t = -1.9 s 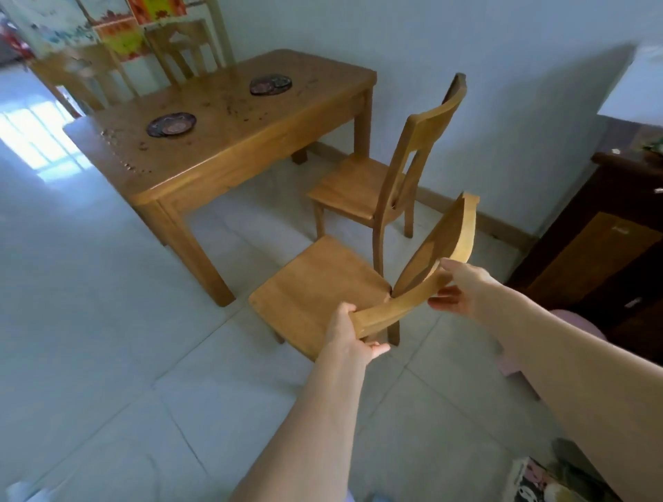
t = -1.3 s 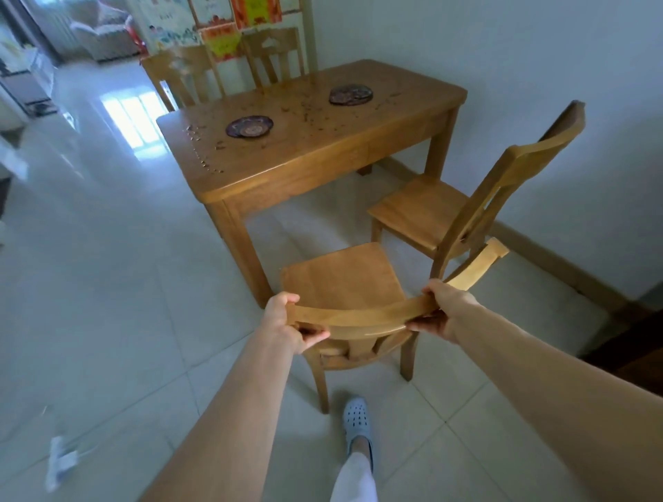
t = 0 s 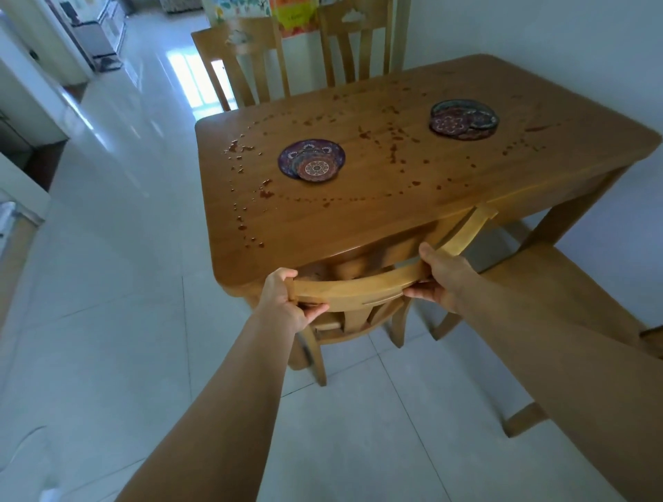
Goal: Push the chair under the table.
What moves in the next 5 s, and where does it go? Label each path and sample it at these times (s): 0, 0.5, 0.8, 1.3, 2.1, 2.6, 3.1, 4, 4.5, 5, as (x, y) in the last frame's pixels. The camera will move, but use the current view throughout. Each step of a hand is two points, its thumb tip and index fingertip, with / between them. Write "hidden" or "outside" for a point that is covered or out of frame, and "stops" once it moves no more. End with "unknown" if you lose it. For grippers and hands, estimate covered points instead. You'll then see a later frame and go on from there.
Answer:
wooden chair: (357, 305) (356, 299) (377, 283) stops
wooden chair: (570, 305) (570, 305) (570, 305) (570, 305) (550, 317) (528, 278) (522, 243) (526, 225) stops
left hand: (308, 273)/(296, 282) (314, 262)/(311, 285) (470, 286)/(469, 293) outside outside (620, 238)/(591, 249) (565, 180)/(547, 194) (572, 156)/(565, 173) (490, 164)/(502, 165) (58, 207)/(85, 186)
right hand: (415, 249)/(422, 261) (416, 246)/(410, 265) (522, 277)/(516, 292) outside outside outside (652, 157)/(644, 175) (640, 154)/(624, 172) (644, 134)/(612, 144) (300, 90)/(269, 94)

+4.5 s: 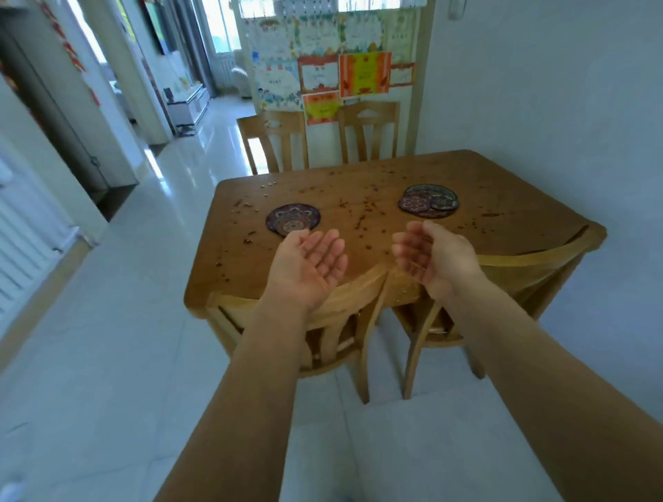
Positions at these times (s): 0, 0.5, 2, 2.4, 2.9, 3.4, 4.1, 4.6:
wooden chair: (275, 142) (275, 142) (275, 142) (275, 142) (275, 142) (275, 142) (270, 158) (279, 168)
left hand: (312, 232)/(329, 234) (39, 229)/(58, 219) (40, 121)/(45, 119) (104, 98)/(107, 97) (186, 93)/(190, 94) (235, 96)/(237, 96) (251, 121)/(250, 124) (253, 127)/(254, 127)
right hand: (425, 224)/(406, 228) (192, 179)/(174, 179) (113, 119)/(104, 117) (146, 99)/(140, 98) (213, 94)/(210, 94) (243, 99)/(241, 99) (239, 123)/(250, 123) (241, 125)/(247, 125)

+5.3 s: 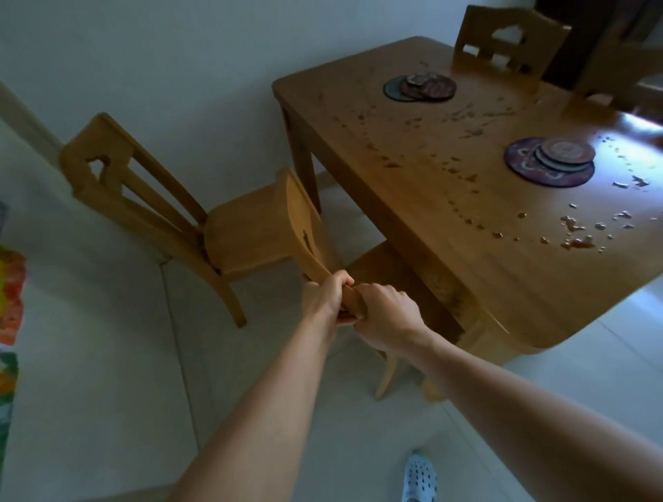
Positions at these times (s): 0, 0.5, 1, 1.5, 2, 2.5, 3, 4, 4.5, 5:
wooden chair: (347, 274) (363, 270) (394, 299) (387, 272) stops
wooden chair: (197, 228) (197, 228) (197, 228) (197, 228) (189, 216) (198, 219) (217, 219) (278, 197) (298, 183) (304, 183)
left hand: (350, 280)/(345, 284) (404, 266)/(390, 273) (357, 217)/(342, 228) (199, 157)/(206, 157) (72, 154)/(66, 150) (97, 173)/(96, 182) (137, 182)/(140, 184) (232, 151)/(228, 155) (276, 131)/(272, 140) (287, 130)/(272, 132)
right hand: (358, 316)/(350, 305) (415, 299)/(406, 290) (357, 224)/(356, 233) (205, 163)/(198, 167) (65, 171)/(69, 172) (77, 193)/(88, 189) (137, 197)/(138, 194) (235, 168)/(232, 167) (270, 145)/(270, 143) (286, 137)/(283, 139)

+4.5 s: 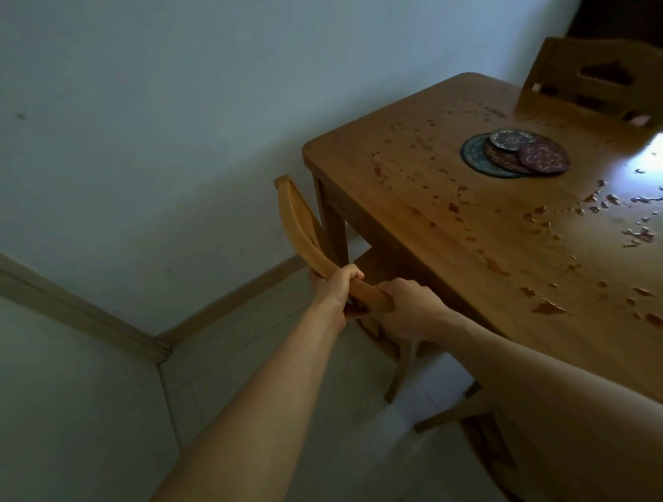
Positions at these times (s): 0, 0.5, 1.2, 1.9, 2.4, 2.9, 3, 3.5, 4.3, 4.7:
wooden chair: (347, 279) (354, 277) (360, 281) (377, 290) (377, 290) (377, 290) (377, 290) hidden hidden hidden
left hand: (364, 274)/(343, 269) (378, 265)/(341, 256) (365, 259)/(380, 280) (295, 389)/(318, 369) unknown
right hand: (374, 319)/(366, 307) (394, 298)/(385, 296) (393, 299)/(395, 298) (508, 366)/(491, 365) unknown

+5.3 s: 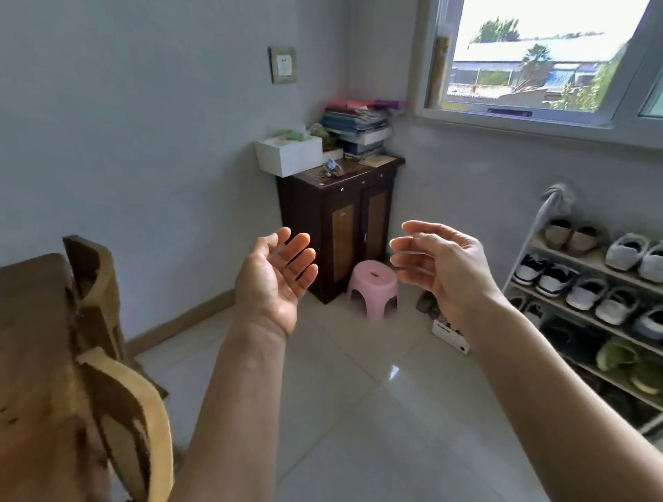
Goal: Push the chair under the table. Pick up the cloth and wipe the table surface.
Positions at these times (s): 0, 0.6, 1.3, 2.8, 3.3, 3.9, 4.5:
mauve cloth: (335, 171) (335, 171) (335, 171) (327, 144) (320, 147) (310, 151) (268, 173)
left hand: (277, 236)/(292, 230) (316, 157)/(323, 153) (330, 140)/(333, 140) (324, 140)/(324, 133) (312, 127)/(311, 128) (295, 128)/(297, 134) (236, 162)/(227, 155)
right hand: (416, 240)/(402, 230) (388, 152)/(381, 147) (363, 135)/(359, 133) (321, 117)/(321, 126) (317, 120)/(315, 136) (306, 126)/(307, 125) (252, 135)/(250, 137)

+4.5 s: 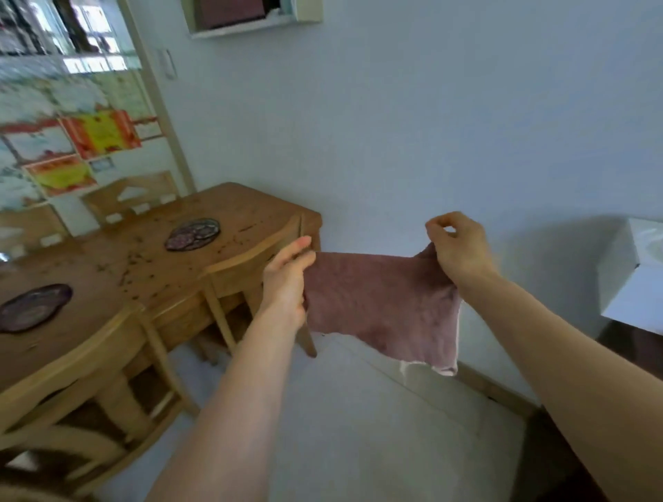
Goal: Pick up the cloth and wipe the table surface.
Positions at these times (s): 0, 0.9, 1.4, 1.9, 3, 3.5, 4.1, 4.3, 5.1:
mauve cloth: (383, 305) (215, 243) (252, 216) (251, 189) (274, 230) (253, 235) (251, 224) (266, 229) (252, 216)
left hand: (315, 256)/(311, 237) (161, 219)/(169, 231) (227, 187)/(243, 197) (238, 175)/(242, 177) (264, 212)/(262, 212) (269, 221)/(256, 217) (264, 209)/(255, 207) (279, 217)/(272, 213) (265, 204)/(257, 201)
right hand: (431, 225)/(426, 226) (242, 207)/(242, 213) (234, 198)/(236, 203) (254, 177)/(251, 173) (280, 208)/(284, 210) stops

